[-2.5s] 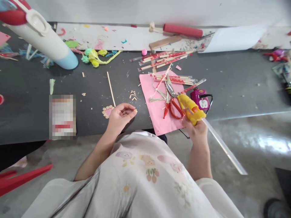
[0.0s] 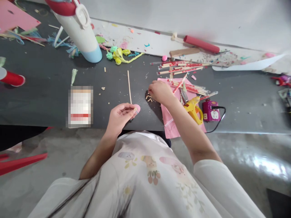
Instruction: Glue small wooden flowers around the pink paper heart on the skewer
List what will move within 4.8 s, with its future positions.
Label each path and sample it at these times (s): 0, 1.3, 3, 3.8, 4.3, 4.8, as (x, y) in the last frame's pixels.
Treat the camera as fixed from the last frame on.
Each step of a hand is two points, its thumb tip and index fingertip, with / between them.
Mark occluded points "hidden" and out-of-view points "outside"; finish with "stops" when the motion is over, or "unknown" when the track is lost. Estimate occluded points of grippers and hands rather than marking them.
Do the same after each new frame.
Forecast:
yellow hot glue gun: (193, 108) (193, 108) (211, 124) (184, 135) stops
small wooden flower: (136, 109) (143, 124) (160, 121) stops
left hand: (137, 110)/(135, 108) (143, 126)/(142, 122) (162, 122)/(159, 118) (158, 121)/(153, 117) (160, 120)/(155, 117) (160, 121)/(156, 117)
right hand: (153, 91)/(150, 93) (163, 114)/(161, 114) (199, 128)/(199, 126) (181, 142)/(171, 139) (179, 141)/(170, 139) (179, 140)/(170, 140)

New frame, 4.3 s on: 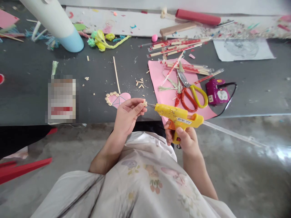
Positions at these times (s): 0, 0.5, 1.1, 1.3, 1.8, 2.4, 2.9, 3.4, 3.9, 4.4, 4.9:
yellow hot glue gun: (179, 117) (179, 116) (179, 117) (179, 117) (179, 116) (178, 116) (182, 117) (201, 92) (190, 88) stops
small wooden flower: (145, 104) (146, 104) (146, 104) (146, 104) (146, 104) (145, 104) (144, 103) (137, 102) (131, 105) (118, 111) (106, 115)
left hand: (147, 103)/(143, 101) (147, 103)/(144, 101) (148, 104)/(145, 102) (148, 104)/(145, 102) (148, 104)/(145, 102) (146, 103)/(144, 101) (146, 103)/(143, 101) (138, 101)/(136, 100) (132, 104)/(130, 105) (118, 109)/(118, 109) (104, 114)/(105, 113)
right hand: (176, 127)/(165, 128) (175, 127)/(166, 128) (176, 128)/(169, 130) (176, 128)/(168, 130) (176, 128)/(168, 130) (176, 127)/(168, 129) (178, 126)/(168, 125) (195, 107)/(196, 100) (188, 98)/(196, 90) (143, 90)/(144, 90) (95, 96)/(98, 93)

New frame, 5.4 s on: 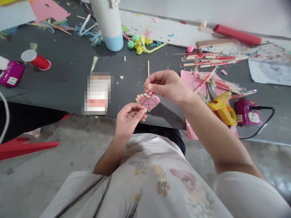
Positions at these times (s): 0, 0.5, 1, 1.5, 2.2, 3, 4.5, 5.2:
small wooden flower: (145, 110) (159, 107) (164, 105) (168, 104) (184, 104) (182, 107) (183, 111) (182, 112)
tiny cut wooden piece: (145, 87) (175, 97) (177, 98) (177, 100) (188, 105) hidden hidden hidden
left hand: (145, 109)/(143, 108) (160, 107)/(156, 105) (165, 105)/(160, 103) (171, 103)/(165, 102) (189, 103)/(179, 102) (186, 107)/(176, 106) (182, 113)/(181, 107) (181, 116)/(184, 110)
right hand: (144, 87)/(146, 87) (175, 98)/(175, 95) (179, 100)/(175, 99) (177, 101)/(177, 101) (186, 105)/(185, 104) (184, 108)/(183, 110) (185, 114)/(186, 112) (183, 114)/(185, 113)

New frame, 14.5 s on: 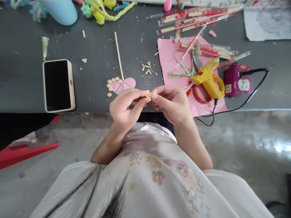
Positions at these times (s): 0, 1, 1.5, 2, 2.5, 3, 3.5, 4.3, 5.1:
left hand: (149, 99)/(148, 94) (149, 101)/(149, 96) (146, 93)/(146, 95) (147, 95)/(146, 97) (149, 98)/(149, 96) (151, 102)/(147, 94) (153, 104)/(149, 96) (151, 99)/(147, 94) (153, 103)/(148, 97)
right hand: (151, 97)/(149, 98) (151, 101)/(150, 100) (153, 94)/(155, 95) (149, 97)/(150, 95) (152, 99)/(152, 97) (152, 102)/(153, 96) (153, 101)/(153, 99) stops

